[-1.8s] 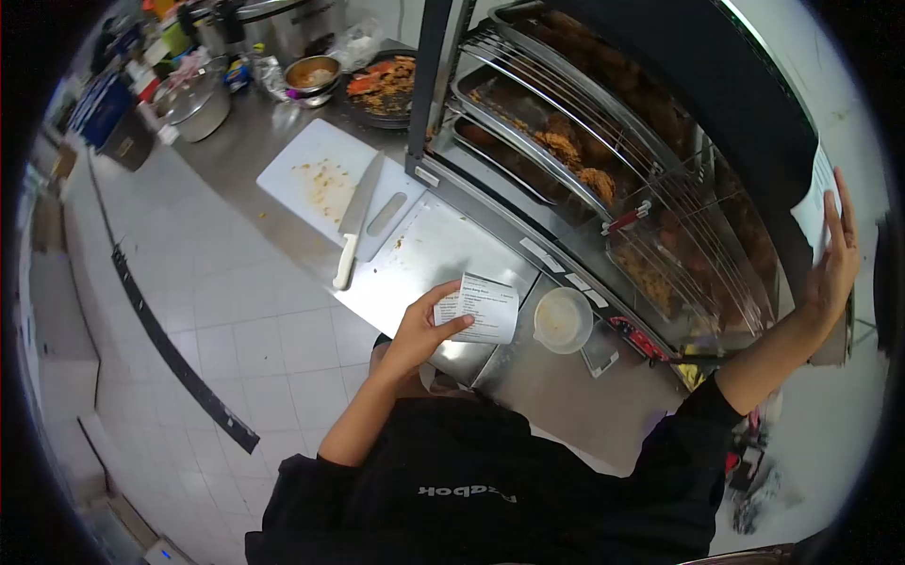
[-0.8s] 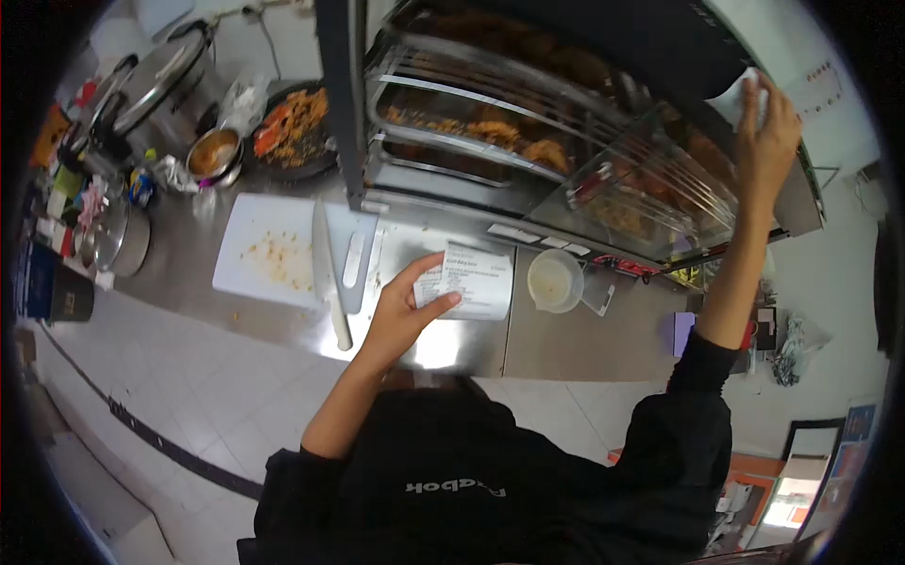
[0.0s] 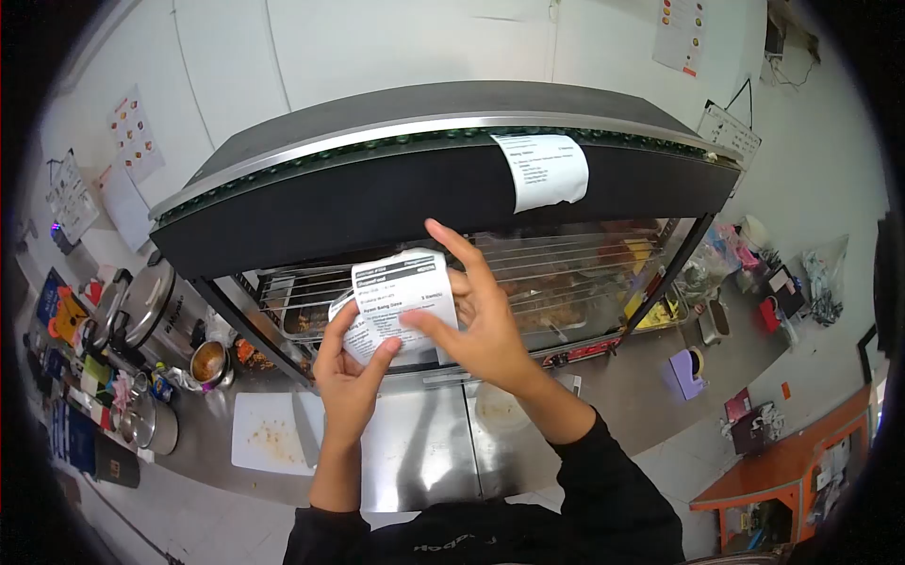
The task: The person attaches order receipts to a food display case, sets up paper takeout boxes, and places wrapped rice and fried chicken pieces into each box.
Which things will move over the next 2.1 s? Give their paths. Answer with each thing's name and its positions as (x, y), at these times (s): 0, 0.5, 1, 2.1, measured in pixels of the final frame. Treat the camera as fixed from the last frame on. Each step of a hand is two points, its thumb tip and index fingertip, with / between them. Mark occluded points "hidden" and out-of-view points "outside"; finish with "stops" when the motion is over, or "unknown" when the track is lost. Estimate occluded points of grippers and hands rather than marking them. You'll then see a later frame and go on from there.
long white order receipt: (404, 302) (419, 202) (386, 196) (416, 187)
white order receipt: (349, 332) (319, 200) (311, 196) (340, 190)
left hand: (393, 345)/(359, 299) (334, 216)/(291, 167) (304, 187)/(283, 169) (279, 185)/(315, 166)
right hand: (408, 317)/(429, 232) (427, 179)/(435, 147) (402, 174)/(425, 153) (447, 170)/(431, 144)

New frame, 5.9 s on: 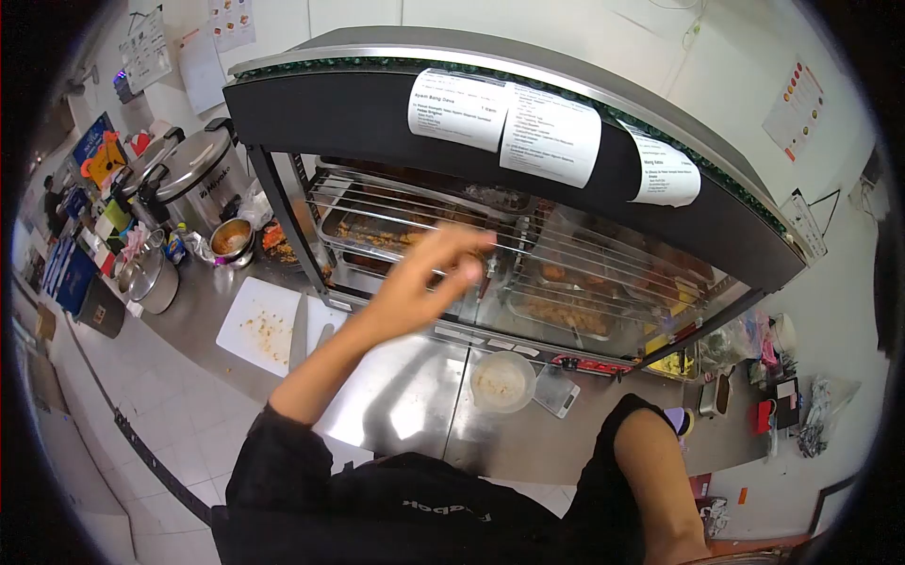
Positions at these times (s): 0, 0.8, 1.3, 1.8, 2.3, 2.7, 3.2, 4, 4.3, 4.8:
left hand: (474, 301)/(490, 271) (396, 444)/(395, 436) (386, 442)/(384, 436) (381, 446)/(378, 440) (374, 453)/(370, 448) (367, 463)/(362, 461) (274, 516)/(273, 515) unknown
right hand: outside (545, 214)/(619, 178) (548, 218)/(597, 191) (564, 190)/(577, 186) (580, 198)/(571, 217) (463, 267)/(450, 293) (215, 531)/(215, 522) (105, 359)/(107, 361) (81, 365)/(85, 367) (88, 296)/(91, 297)

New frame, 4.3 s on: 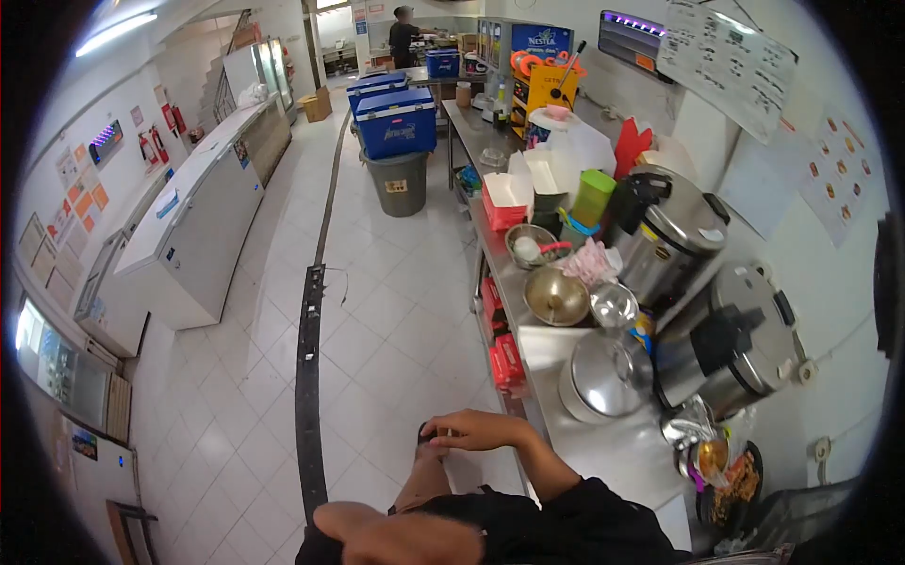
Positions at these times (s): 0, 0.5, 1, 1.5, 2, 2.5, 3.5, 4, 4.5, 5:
left hand: outside (411, 158)/(424, 173) (484, 157)/(492, 166) (493, 154)/(497, 154) (508, 149)/(517, 148) (519, 138)/(523, 137) (548, 129)/(555, 125) (551, 137)/(560, 136) (543, 145)/(548, 149) (547, 146)/(550, 149)
right hand: (437, 441)/(430, 430) (503, 278)/(501, 278) (524, 170)/(531, 165) (506, 167)/(517, 155) (497, 168)/(503, 164) (558, 141)/(569, 129) (555, 144)/(562, 142) (544, 146)/(554, 144) (551, 141)/(549, 136) (549, 130)/(547, 126)

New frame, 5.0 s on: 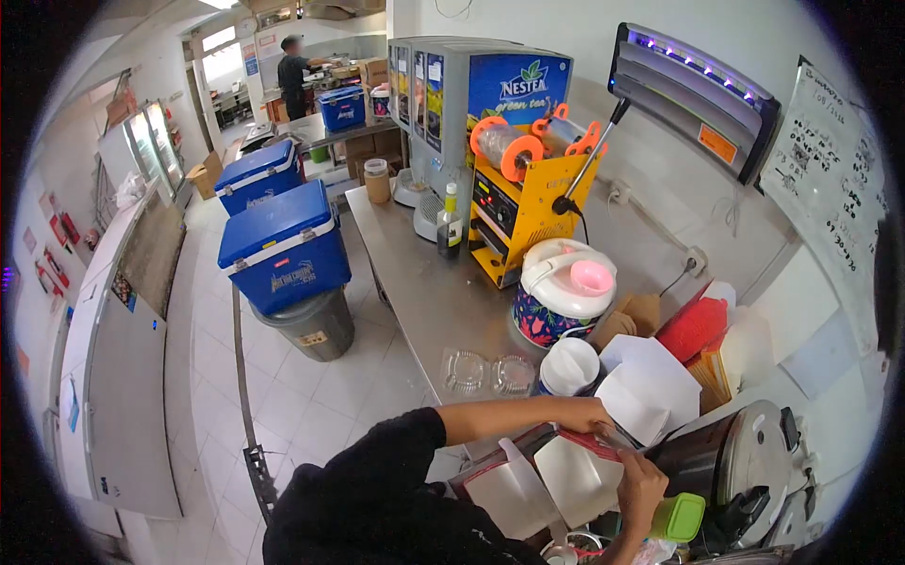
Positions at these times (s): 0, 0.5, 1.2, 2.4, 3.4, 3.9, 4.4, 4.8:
red and green paper takeout box: (580, 473) (585, 484) outside hidden hidden hidden hidden hidden
left hand: (600, 434)/(603, 435) (587, 446)/(601, 449) outside unknown
right hand: (629, 466)/(626, 456) (644, 478)/(639, 466) unknown

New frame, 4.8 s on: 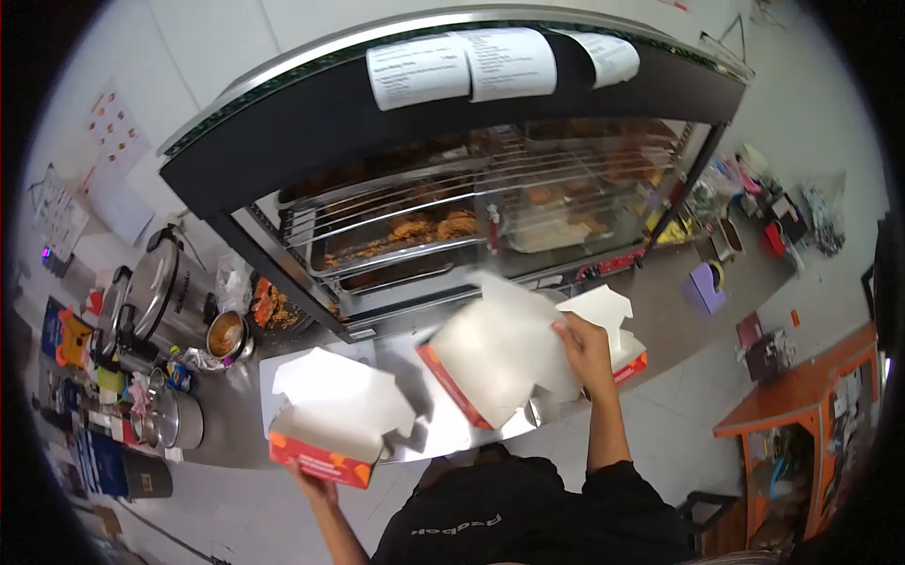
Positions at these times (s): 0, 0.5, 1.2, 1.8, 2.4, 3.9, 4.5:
red and green paper takeout box: (492, 356) (471, 321) stops
red and green paper takeout box: (337, 417) (421, 419) (485, 418) (545, 419) (514, 376) stops
red and green paper takeout box: (325, 455) (401, 456) (442, 458) (407, 395) (402, 389) stops
large rice cooker lid: (150, 287) (150, 287) (150, 287) (150, 287) (150, 287) (149, 290) (132, 223)
left hand: (290, 460)/(300, 436) (367, 450)/(376, 430) (420, 460)/(418, 425) (407, 445)/(395, 442) (393, 440)/(382, 434) (114, 337)/(117, 325) (72, 236)/(82, 225)
right hand: (549, 326)/(550, 318) (437, 391)/(432, 357) (541, 384)/(542, 378) (550, 394)/(538, 392) (456, 414)/(445, 399) (155, 393)/(154, 389) (155, 300)/(157, 286)

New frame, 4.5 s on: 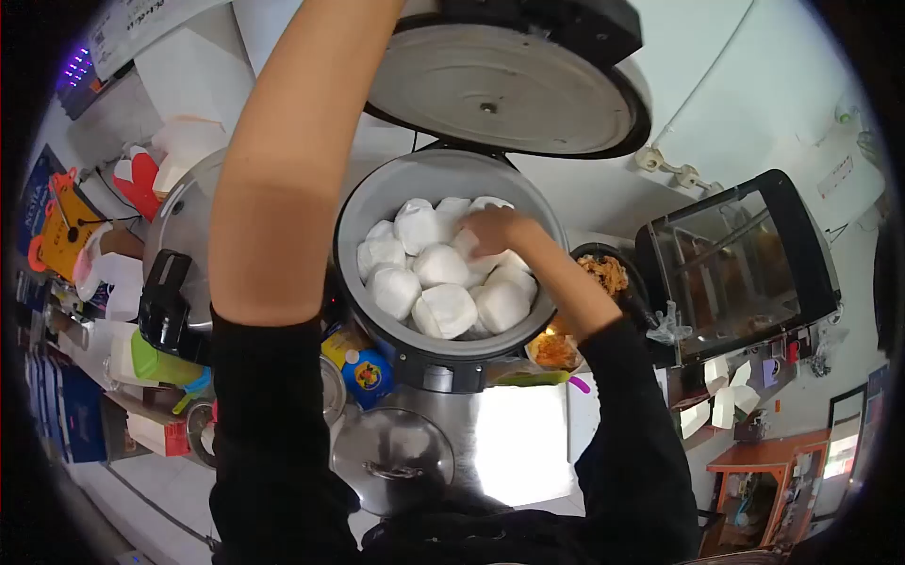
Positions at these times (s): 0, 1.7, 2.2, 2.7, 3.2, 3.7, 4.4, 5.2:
large rice cooker lid: (495, 82) hidden hidden (491, 108) (480, 248) (495, 241) stops
paper-wrapped rice ball: hidden hidden hidden (533, 395) (533, 395) (533, 395) (533, 395) (662, 424)
paper-wrapped rice ball: hidden hidden hidden (515, 445) (515, 445) (527, 448) (660, 453) (707, 412)
paper-wrapped rice ball: (502, 305) (502, 305) (502, 305) (493, 295) (635, 467) (701, 426) (679, 416) (679, 416)

